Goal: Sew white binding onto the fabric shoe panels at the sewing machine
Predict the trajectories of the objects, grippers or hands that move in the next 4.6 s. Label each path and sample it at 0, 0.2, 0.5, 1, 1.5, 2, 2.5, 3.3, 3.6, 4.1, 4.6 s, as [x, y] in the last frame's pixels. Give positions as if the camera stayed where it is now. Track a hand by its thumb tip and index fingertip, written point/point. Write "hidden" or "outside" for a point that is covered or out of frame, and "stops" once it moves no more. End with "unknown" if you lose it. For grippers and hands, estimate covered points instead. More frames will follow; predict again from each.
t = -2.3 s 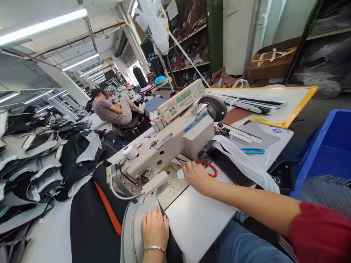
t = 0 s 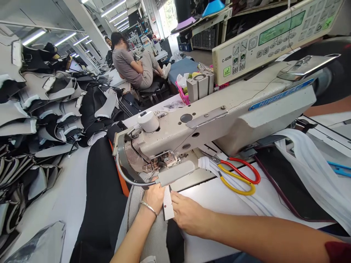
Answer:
black and grey fabric panel with orange stripe: [123, 212] [120, 211] [121, 213] [125, 226] [125, 222] [127, 217] [124, 205] [120, 200] [116, 200] [114, 195] [111, 194]
white binding strip: [168, 202] [167, 194] [169, 191] [169, 191] [171, 191] [170, 193] [169, 193] [169, 198] [168, 191] [170, 190] hidden
left hand: [164, 186]/[169, 183] [163, 181]/[167, 183] [153, 240]/[165, 224] [164, 257]/[177, 248] [171, 205]/[176, 197] [170, 208]/[175, 201] [166, 200]/[172, 195] [162, 185]/[165, 186] [162, 183]/[166, 181] [167, 195]/[167, 185] [164, 184]/[167, 183]
right hand: [170, 217]/[167, 212] [169, 207]/[165, 202] [172, 203]/[173, 205] [177, 231]/[181, 228] [182, 234]/[183, 230] [181, 234]/[184, 235] [175, 223]/[176, 220] unknown

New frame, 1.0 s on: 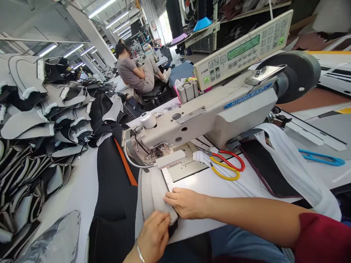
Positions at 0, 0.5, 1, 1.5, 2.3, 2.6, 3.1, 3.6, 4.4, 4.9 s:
black and grey fabric panel with orange stripe: [132, 203] [131, 201] [133, 198] [131, 189] [127, 186] [124, 186] [122, 182] [120, 181] [118, 165] [115, 163]
left hand: [162, 224]/[172, 218] [169, 189]/[173, 184] [168, 191]/[172, 186] [165, 186]/[170, 182] [162, 175]/[165, 177] [161, 173]/[166, 172] [166, 183]/[166, 175] [163, 173]/[166, 172] [160, 171]/[164, 176] [159, 173]/[165, 171]

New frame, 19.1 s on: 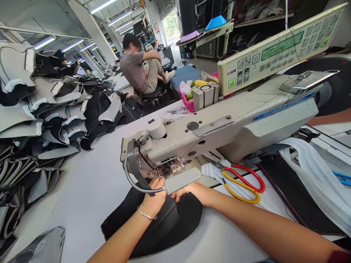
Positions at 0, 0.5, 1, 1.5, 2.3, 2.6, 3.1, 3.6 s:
curved black panel with grey backing: [162, 219] [151, 213] [137, 203] [133, 182] [135, 181] [136, 182] [121, 217] [128, 216]
right hand: [178, 203]/[176, 203] [172, 202]/[171, 203] [171, 214]/[160, 213] [148, 216]/[145, 202] [145, 210]/[142, 191] [145, 212]/[142, 193] [170, 221]/[156, 225] [167, 219]/[158, 218]

